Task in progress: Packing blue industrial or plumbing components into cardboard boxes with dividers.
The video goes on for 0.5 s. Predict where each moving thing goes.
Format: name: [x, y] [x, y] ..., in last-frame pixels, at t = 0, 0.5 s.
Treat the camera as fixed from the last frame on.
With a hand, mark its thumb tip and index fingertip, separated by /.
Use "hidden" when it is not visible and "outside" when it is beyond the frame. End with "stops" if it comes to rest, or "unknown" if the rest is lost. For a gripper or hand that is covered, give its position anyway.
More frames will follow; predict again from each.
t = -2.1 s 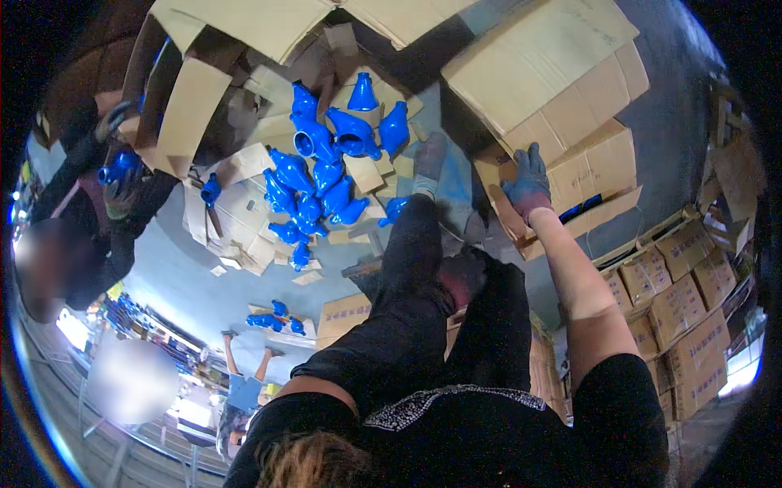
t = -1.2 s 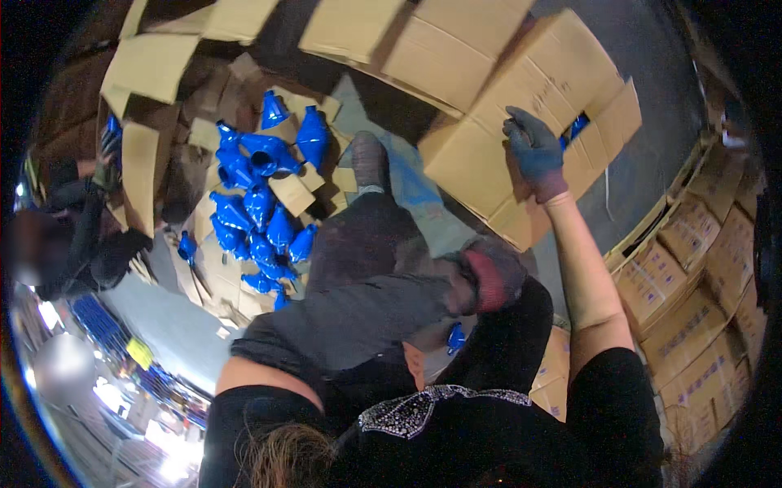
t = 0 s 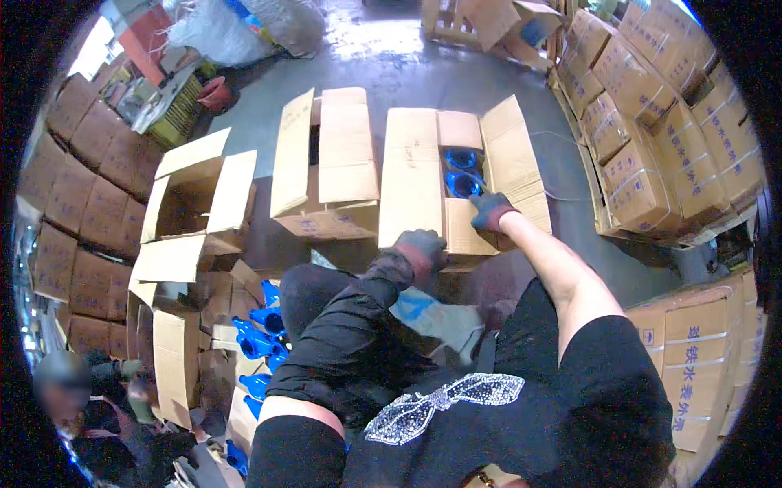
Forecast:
left hand: [443, 259]/[440, 248] [449, 224]/[436, 209]
right hand: [478, 221]/[475, 201] [488, 247]/[489, 234]

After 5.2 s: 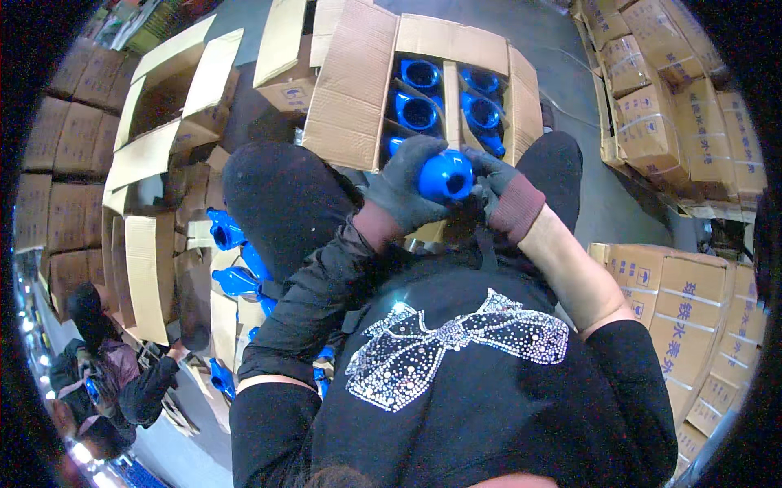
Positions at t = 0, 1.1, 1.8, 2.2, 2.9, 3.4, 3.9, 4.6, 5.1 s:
blue water meter housing: [446, 177] [451, 167] [450, 178] [497, 190] [499, 203] [595, 222] [551, 276] [561, 305] [561, 305]
blue water meter housing: [551, 336] [551, 336] [551, 336] [551, 336] [551, 336] [551, 336] [551, 336] [550, 321] [589, 269]
left hand: [452, 202]/[446, 144] [455, 194]/[427, 134] [447, 190]/[434, 155] [476, 214]/[478, 175] [472, 217]/[463, 191] [476, 232]/[478, 202] [449, 211]/[456, 194] [448, 214]/[461, 210] [500, 198]/[500, 186]
right hand: [466, 190]/[450, 154] [481, 155]/[467, 149] [464, 179]/[452, 175] [486, 200]/[473, 182] [494, 224]/[484, 202] [611, 222]/[599, 206] [554, 293]/[556, 290] [540, 314]/[544, 315] [565, 279]/[568, 271]

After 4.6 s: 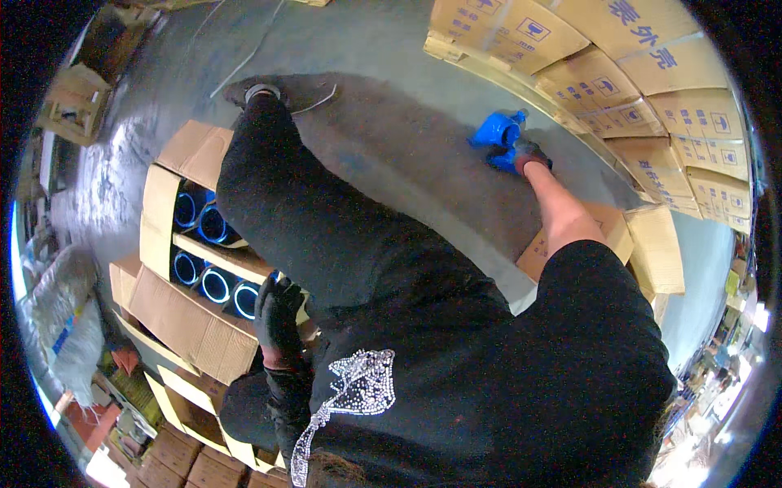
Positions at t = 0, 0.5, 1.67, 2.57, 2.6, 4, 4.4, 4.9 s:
blue water meter housing: [506, 159] [406, 158] [229, 310] [205, 382] stops
left hand: [296, 302]/[296, 288] [276, 275]/[272, 253] [277, 292]/[277, 260] [252, 312]/[242, 271] [253, 312]/[240, 272] [211, 346]/[201, 310] [207, 348]/[196, 314] [210, 341]/[201, 310]
right hand: [498, 154]/[505, 143] [438, 152]/[432, 137] [285, 125]/[298, 139] [253, 240]/[214, 208] [253, 242]/[213, 211] [271, 218]/[244, 179] [266, 221]/[253, 187] [249, 233]/[251, 217]

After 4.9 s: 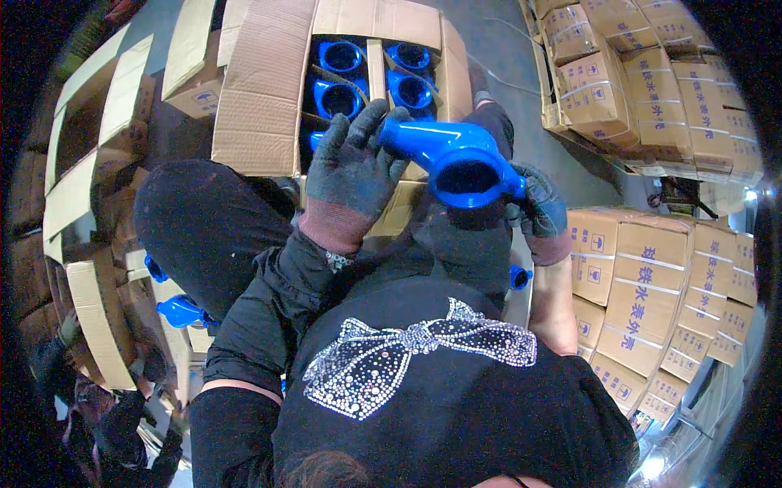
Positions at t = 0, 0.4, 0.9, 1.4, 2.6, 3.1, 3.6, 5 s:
blue water meter housing: [457, 162] [456, 161] [450, 161] [438, 165] [531, 174] [510, 228] [506, 245] hidden
blue water meter housing: [318, 142] [318, 142] [318, 142] [318, 142] [318, 142] [318, 142] [318, 142] [366, 143]
left hand: [336, 119]/[385, 105] [338, 116]/[388, 104] [339, 121]/[385, 100] [396, 165]/[385, 130] [425, 150]/[439, 143] [276, 124]/[299, 110] [253, 98]/[274, 86] [340, 97]/[386, 101]
right hand: [530, 181]/[513, 168] [520, 186]/[502, 175] [531, 177]/[506, 186] [526, 181]/[489, 158] [549, 201]/[542, 186] [506, 238]/[515, 237] [546, 174]/[543, 163] [400, 104]/[377, 103]

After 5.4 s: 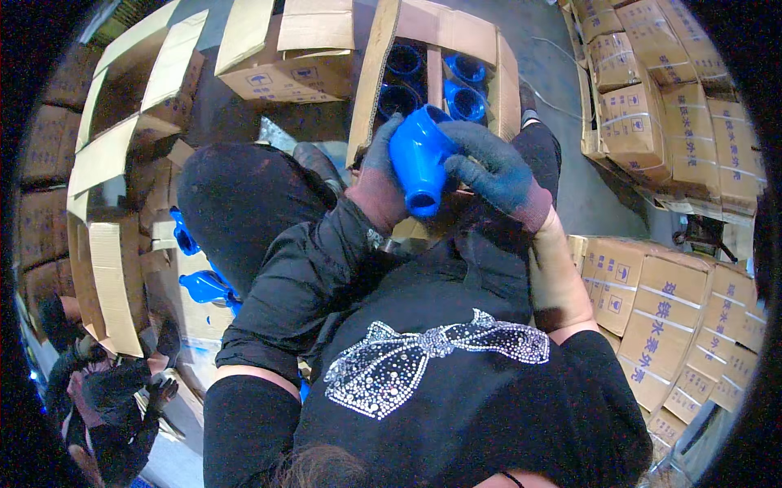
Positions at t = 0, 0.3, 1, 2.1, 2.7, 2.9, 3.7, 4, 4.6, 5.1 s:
blue water meter housing: [422, 156] [445, 156] [457, 138] [359, 132] [204, 362] [217, 364] [241, 308] [241, 308] hidden hidden
blue water meter housing: [464, 102] [464, 102] [464, 102] [464, 102] [490, 110] [497, 112] [521, 120] [479, 120] [409, 184] [399, 192]
left hand: [399, 113]/[444, 120] [420, 123]/[441, 132] [461, 154]/[450, 115] [307, 154]/[329, 115] [204, 351]/[209, 337] [215, 360]/[220, 347] [203, 280]/[194, 284] [178, 258]/[172, 256] [390, 154]/[409, 137] [362, 164]/[418, 168]
right hand: [455, 162]/[447, 137] [475, 163]/[465, 157] [491, 172]/[482, 151] [505, 82]/[492, 65] [479, 105]/[473, 102] [475, 93]/[474, 89] [514, 102]/[503, 101] [522, 118]/[500, 108] [456, 176]/[434, 161] [420, 176]/[408, 176]

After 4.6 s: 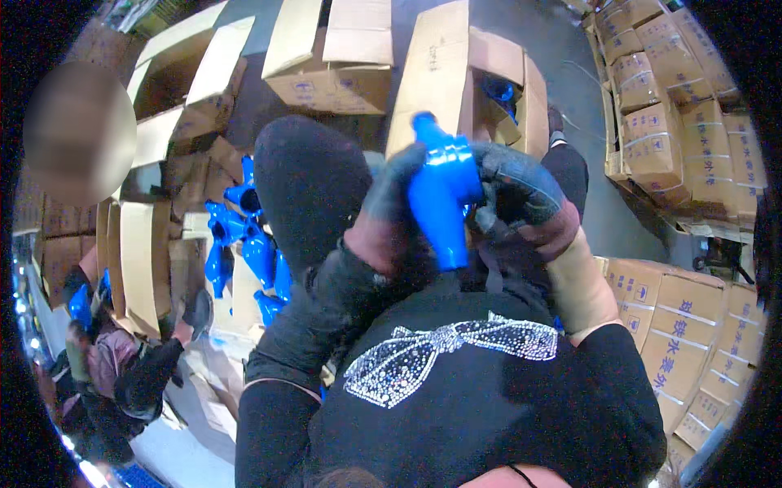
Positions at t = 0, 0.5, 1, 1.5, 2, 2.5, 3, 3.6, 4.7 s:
blue water meter housing: [442, 189] [427, 197] [404, 191] [226, 253] [240, 280] hidden hidden hidden hidden
blue water meter housing: [500, 93] [500, 93] [500, 93] [500, 93] [500, 93] [493, 94] [490, 101] [484, 158] [440, 160]
left hand: [428, 157]/[444, 145] [401, 168]/[451, 175] [362, 157]/[411, 144] [191, 264]/[206, 238] [252, 281]/[234, 274] [203, 186]/[201, 173] [439, 105]/[440, 97] [496, 205]/[458, 125] [415, 132]/[453, 143]
right hand: [485, 177]/[466, 165] [453, 180]/[441, 181] [495, 139]/[466, 127] [505, 130]/[498, 109] [506, 110]/[501, 106] [491, 99]/[492, 93] [518, 90]/[508, 87] [513, 145]/[496, 141] [460, 142]/[449, 137]

